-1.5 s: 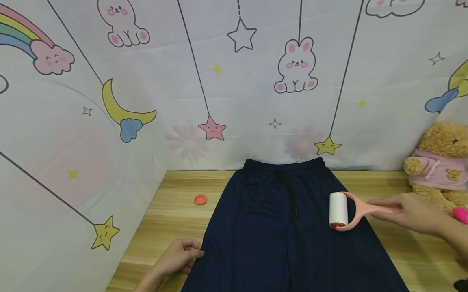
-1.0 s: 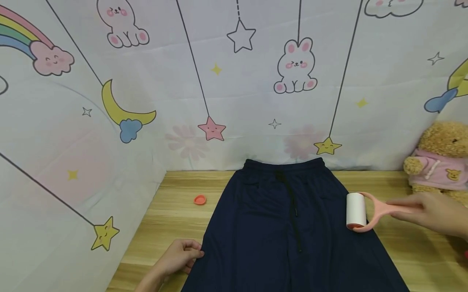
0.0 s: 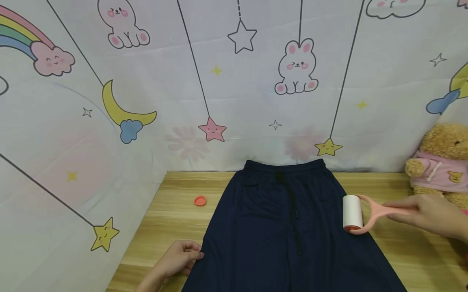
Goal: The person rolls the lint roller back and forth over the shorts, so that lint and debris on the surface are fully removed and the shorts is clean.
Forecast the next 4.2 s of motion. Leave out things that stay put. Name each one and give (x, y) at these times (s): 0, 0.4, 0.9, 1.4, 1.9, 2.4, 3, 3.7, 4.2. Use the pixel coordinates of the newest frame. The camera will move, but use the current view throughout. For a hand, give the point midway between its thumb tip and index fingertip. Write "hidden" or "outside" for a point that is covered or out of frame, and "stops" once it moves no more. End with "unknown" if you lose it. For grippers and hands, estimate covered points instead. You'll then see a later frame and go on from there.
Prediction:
pink-handled lint roller: (353, 212) (343, 210) (335, 210) (313, 212) (294, 210) (294, 209) (291, 229) (288, 251) (297, 253)
right hand: (377, 208) (367, 206) (359, 206) (335, 209) (315, 207) (315, 207) (316, 225) (313, 246) (324, 248)

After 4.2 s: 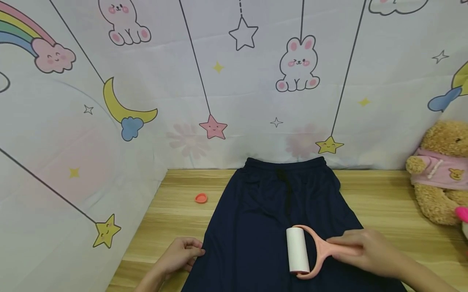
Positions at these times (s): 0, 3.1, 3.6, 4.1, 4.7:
pink-handled lint roller: (298, 250) hidden (380, 254) (355, 248) (329, 244)

